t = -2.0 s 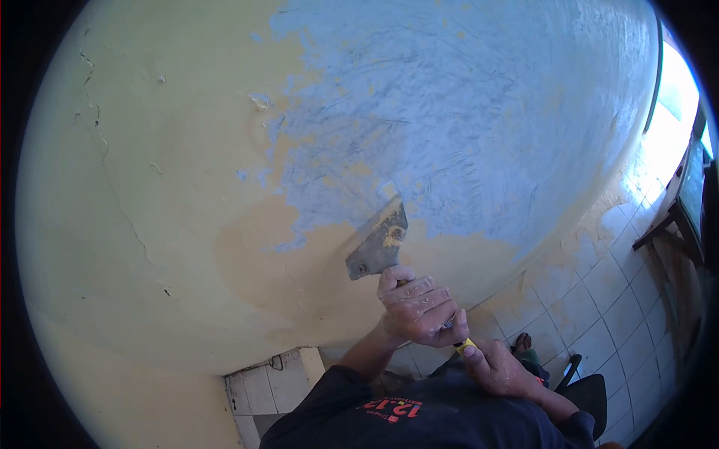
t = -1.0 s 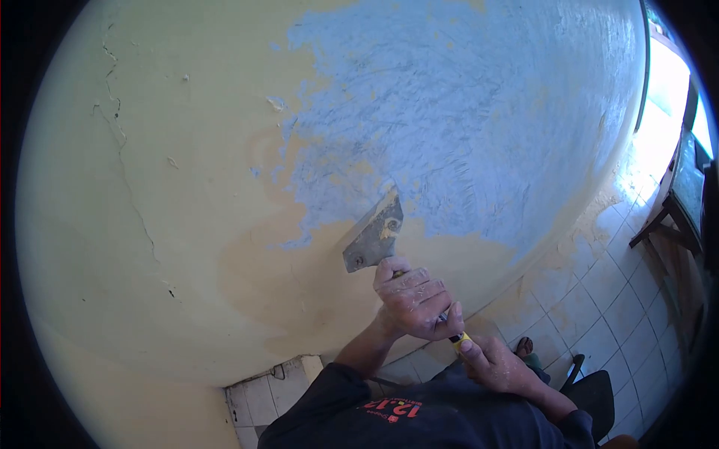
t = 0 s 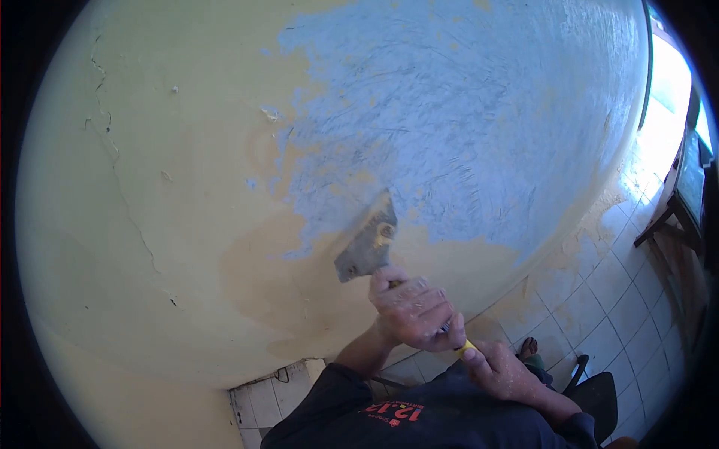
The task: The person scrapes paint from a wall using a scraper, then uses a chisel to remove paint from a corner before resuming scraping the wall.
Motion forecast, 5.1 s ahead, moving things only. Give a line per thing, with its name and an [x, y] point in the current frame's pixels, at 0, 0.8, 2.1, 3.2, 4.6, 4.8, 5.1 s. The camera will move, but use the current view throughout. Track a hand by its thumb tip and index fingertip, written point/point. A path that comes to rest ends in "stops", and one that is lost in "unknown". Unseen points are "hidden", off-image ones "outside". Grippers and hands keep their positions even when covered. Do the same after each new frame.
paint scraper with yellow and black handle: [409, 296] [413, 297] [360, 304] [539, 268] [552, 357] [561, 356] [573, 358]
left hand: [455, 305]/[436, 316] [457, 314]/[438, 319] [423, 326]/[399, 327] [448, 398]/[449, 399] [475, 404]/[479, 395] [491, 399]/[494, 391] [509, 393]/[508, 383]
right hand: [465, 349]/[472, 364] [466, 349]/[474, 370] [450, 348]/[462, 349] [525, 297]/[525, 300] [559, 378]/[560, 377] [571, 378]/[571, 376] [557, 382]/[556, 379]

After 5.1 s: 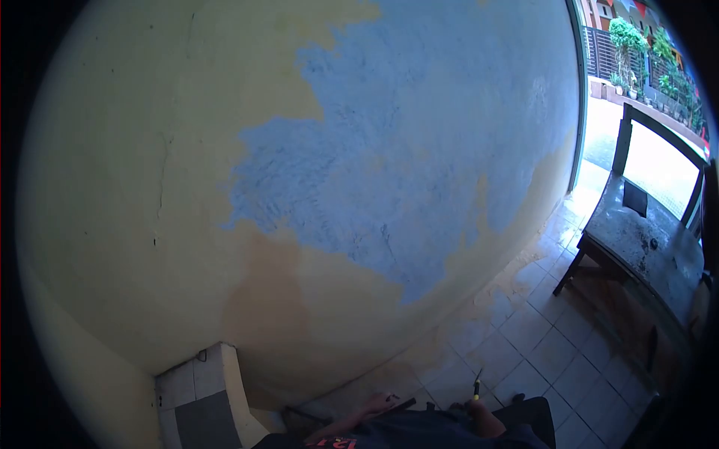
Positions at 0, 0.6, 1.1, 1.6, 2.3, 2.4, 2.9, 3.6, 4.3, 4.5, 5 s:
paint scraper with yellow and black handle: [476, 388] [466, 380] [466, 405] [464, 409] [409, 366] [398, 356] [404, 347] [433, 311] [404, 329] stops
left hand: [396, 404]/[397, 397] [359, 405]/[357, 395] [373, 424]/[376, 425] [342, 425]/[343, 429] [378, 386]/[381, 391] [383, 359]/[393, 364] [403, 337]/[406, 341] [383, 323]/[376, 313] [408, 346]/[411, 338] [412, 337]/[410, 330] [413, 336]/[407, 331]
right hand: [461, 410]/[462, 408] [483, 407]/[487, 405] [454, 421]/[462, 426] [453, 423]/[461, 429] [426, 387]/[430, 383] [420, 375]/[419, 373] [409, 361]/[415, 364] [428, 328]/[421, 334] [418, 345]/[417, 350] stops

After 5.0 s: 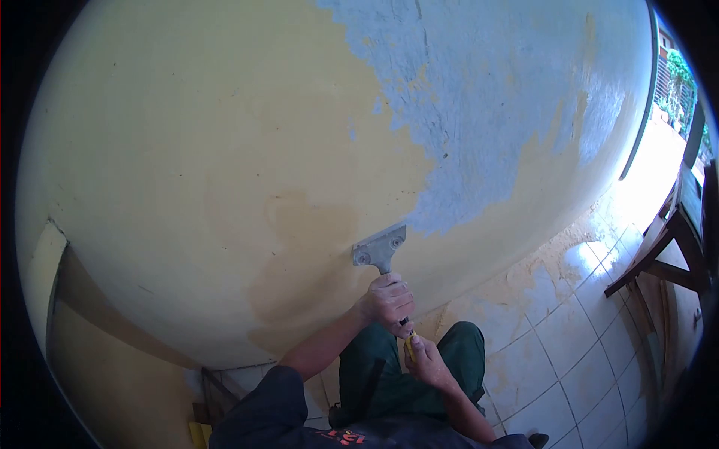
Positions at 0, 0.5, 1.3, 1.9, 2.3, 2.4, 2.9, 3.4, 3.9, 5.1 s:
paint scraper with yellow and black handle: [393, 293] [394, 293] [396, 295] [401, 291] [405, 290] [403, 292] [405, 289] [409, 279] [405, 285] [409, 277]
left hand: [414, 320]/[403, 306] [416, 318]/[404, 307] [415, 320]/[404, 307] [423, 316]/[409, 304] [425, 316]/[411, 306] [425, 312]/[410, 303] [428, 315]/[414, 303] [429, 308]/[415, 298] [427, 309]/[414, 301] [430, 301]/[418, 294]
right hand: [414, 336]/[407, 356] [416, 334]/[409, 355] [417, 334]/[409, 357] [423, 331]/[414, 357] [426, 331]/[419, 356] [426, 328]/[419, 354] [428, 329]/[420, 355] [431, 323]/[423, 350] [428, 326]/[423, 352] [434, 319]/[426, 347]

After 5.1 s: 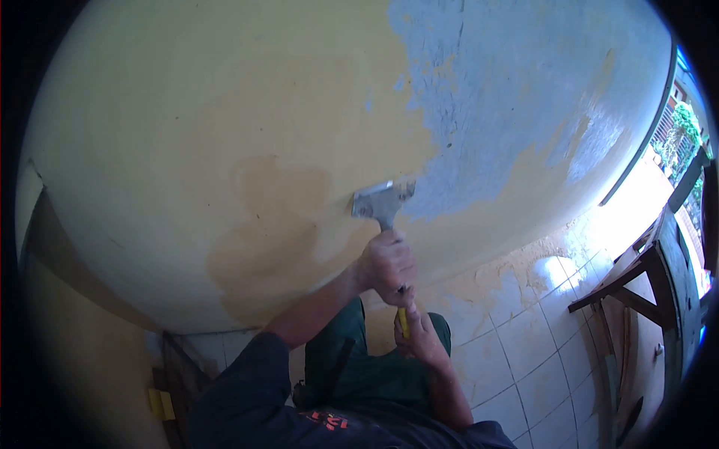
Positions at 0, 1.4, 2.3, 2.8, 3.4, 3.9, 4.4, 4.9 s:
paint scraper with yellow and black handle: [393, 259] [388, 264] [388, 263] [383, 262] [379, 262] [384, 251] [379, 262] [382, 246]
left hand: [412, 286]/[400, 278] [407, 291]/[394, 282] [406, 292]/[394, 282] [400, 290]/[389, 282] [398, 293]/[387, 284] [403, 281]/[389, 271] [399, 285]/[389, 274] [403, 279]/[389, 271]
right hand: [412, 305]/[401, 332] [409, 308]/[398, 336] [410, 308]/[397, 336] [403, 310]/[393, 338] [399, 312]/[389, 340] [403, 303]/[393, 330] [401, 305]/[392, 336] [405, 299]/[394, 327]

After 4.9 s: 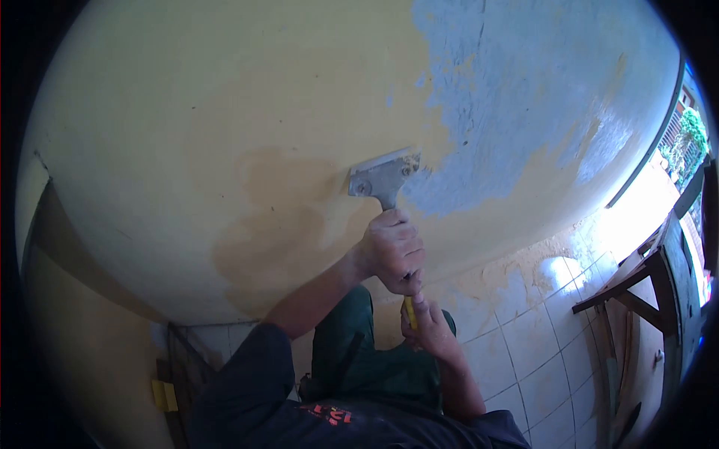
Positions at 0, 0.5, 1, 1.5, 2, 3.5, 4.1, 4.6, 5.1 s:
paint scraper with yellow and black handle: [397, 241] [392, 251] [395, 247] [399, 220] [400, 264] [396, 255] [401, 245] [399, 254] [397, 255]
left hand: [416, 274]/[403, 266] [413, 275]/[402, 266] [415, 271]/[403, 263] [421, 260]/[406, 249] [420, 285]/[409, 278] [416, 281]/[405, 273] [421, 273]/[409, 265] [421, 278]/[409, 271] [415, 281]/[405, 273]

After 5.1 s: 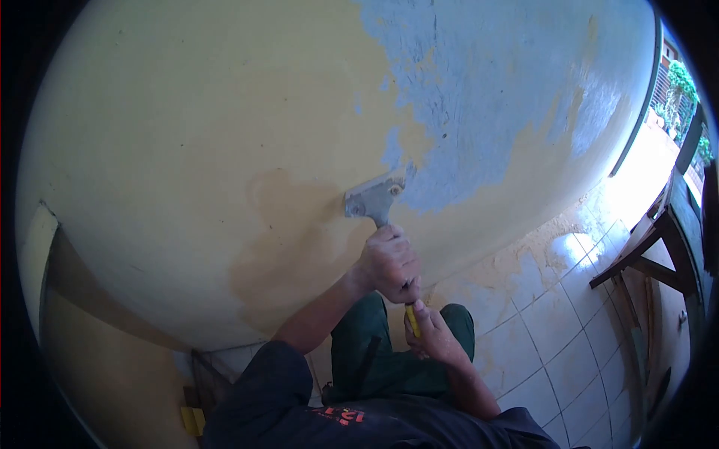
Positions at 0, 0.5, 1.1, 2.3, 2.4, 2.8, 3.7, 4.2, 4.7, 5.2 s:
paint scraper with yellow and black handle: [394, 256] [391, 242] [391, 254] [387, 242] [396, 238] [508, 264] [398, 275] [399, 248] [399, 249] [402, 258]
left hand: [414, 279]/[404, 273] [413, 268]/[400, 264] [411, 278]/[401, 272] [413, 263]/[402, 260] [424, 263]/[411, 261] [459, 373]/[468, 371] [388, 320]/[406, 302] [422, 276]/[412, 262] [425, 275]/[410, 264] [426, 279]/[417, 267]
right hand: [418, 301]/[411, 331] [417, 292]/[407, 321] [413, 301]/[404, 329] [414, 292]/[408, 319] [423, 292]/[416, 318] [490, 305]/[480, 311] [428, 326]/[408, 321] [419, 308]/[401, 309] [421, 306]/[401, 314] [425, 310]/[407, 318]

